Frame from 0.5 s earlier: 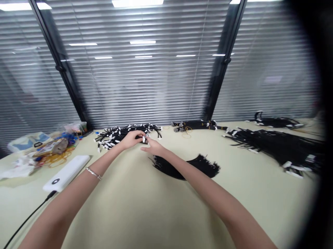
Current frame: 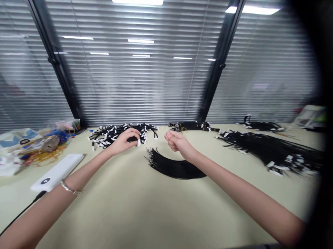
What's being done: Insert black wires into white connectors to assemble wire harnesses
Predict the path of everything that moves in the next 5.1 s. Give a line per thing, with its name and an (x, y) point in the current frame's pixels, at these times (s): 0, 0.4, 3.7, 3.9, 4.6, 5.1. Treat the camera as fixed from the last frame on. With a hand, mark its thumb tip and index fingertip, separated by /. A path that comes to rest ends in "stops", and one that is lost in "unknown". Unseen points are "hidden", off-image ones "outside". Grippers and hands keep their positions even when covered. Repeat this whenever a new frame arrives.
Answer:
black wire harness with white connectors: (136, 140) (150, 172) (142, 199) (149, 199) (153, 202) (172, 203)
left hand: (138, 141)/(140, 140) (150, 169)/(153, 173) (150, 153)/(147, 152) (152, 155)/(149, 154) (150, 154)/(146, 155) (151, 162)/(149, 165)
right hand: (167, 133)/(169, 140) (185, 139)/(180, 146) unknown

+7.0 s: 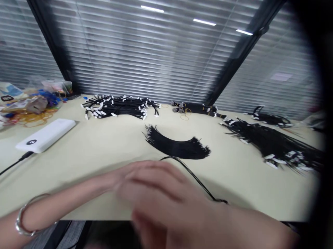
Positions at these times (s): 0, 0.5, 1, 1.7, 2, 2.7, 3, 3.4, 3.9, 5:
black wire harness with white connectors: hidden (185, 169) (180, 180) (172, 198) (172, 198) (170, 195) (167, 198) (164, 200) (162, 202) (161, 201)
single black wire: hidden hidden hidden hidden (168, 138) (172, 134) (177, 154) (169, 172) (167, 170) (174, 167)

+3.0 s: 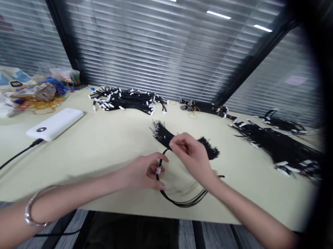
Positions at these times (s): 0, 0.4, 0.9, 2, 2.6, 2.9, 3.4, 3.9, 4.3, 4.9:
black wire harness with white connectors: (180, 197) (176, 198) (174, 200) (172, 199) (173, 199) (173, 198) (175, 197) (186, 188) (182, 183) (180, 176)
single black wire: (193, 154) (180, 171) (179, 168) (186, 166) (187, 161) (191, 161) (200, 165) (186, 176) (183, 172) (182, 163)
single black wire: hidden hidden hidden hidden hidden hidden hidden hidden (178, 138) (175, 132)
left hand: (167, 191)/(168, 164) (165, 188)/(169, 164) (166, 189)/(170, 166) (165, 188)/(170, 163) (164, 187)/(170, 163) (163, 186)/(170, 163) (163, 172)/(170, 165) (163, 166)/(164, 157) (161, 159)/(161, 158) (157, 152)/(158, 148)
right hand: (174, 143)/(174, 145) (171, 170)/(172, 176) (168, 168)/(168, 175) (168, 171)/(166, 172) (166, 170)/(165, 173) (166, 172)/(166, 172) (171, 170)/(169, 169) (177, 132)/(181, 137) (167, 123)/(169, 122) (178, 125)/(180, 121)

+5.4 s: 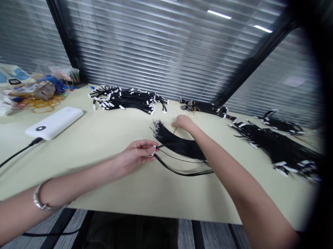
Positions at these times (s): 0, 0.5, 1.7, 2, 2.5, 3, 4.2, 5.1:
black wire harness with white connectors: (180, 169) (178, 168) (166, 165) (167, 166) (167, 167) (166, 166) (163, 169) (185, 178)
single black wire: (174, 132) (174, 132) (187, 139) (187, 139) (203, 137) (204, 136) (188, 140) (184, 167)
left hand: (156, 150)/(158, 144) (155, 150)/(158, 145) (156, 151)/(159, 145) (156, 152)/(159, 145) (156, 152)/(159, 146) (156, 152)/(159, 146) (157, 161)/(158, 156) (157, 156)/(158, 152)
right hand: (174, 126)/(178, 123) (174, 119)/(174, 122) (172, 157)/(169, 157) (172, 156)/(169, 157) (171, 158)/(169, 156) (170, 160)/(168, 158) (165, 165)/(164, 163) (169, 128)/(169, 130)

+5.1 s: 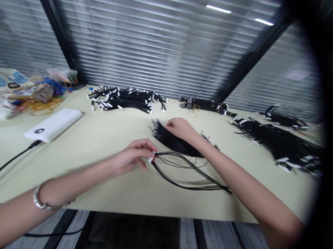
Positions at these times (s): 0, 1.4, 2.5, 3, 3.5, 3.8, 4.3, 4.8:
black wire harness with white connectors: (183, 176) (184, 177) (161, 166) (161, 167) (162, 168) (161, 168) (163, 167) (175, 169)
single black wire: (181, 138) (181, 126) (183, 161) (183, 161) (183, 161) (184, 162) (186, 161) hidden
right hand: (168, 127)/(168, 129) (168, 118)/(168, 118) (170, 161)/(172, 166) (170, 161)/(171, 166) (168, 161)/(170, 164) (165, 162)/(167, 163) (164, 158)/(169, 163) (153, 128)/(153, 128)

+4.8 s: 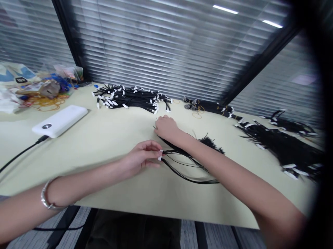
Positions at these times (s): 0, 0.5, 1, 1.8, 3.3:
black wire harness with white connectors: (183, 171) (182, 170) (170, 164) (171, 169) (170, 169)
single black wire: (177, 137) (169, 125) (191, 157) (190, 162) (190, 163)
right hand: (158, 127)/(159, 128) (168, 112)/(164, 113) (176, 157)/(174, 159) (177, 161)/(177, 163) (177, 164)/(177, 165)

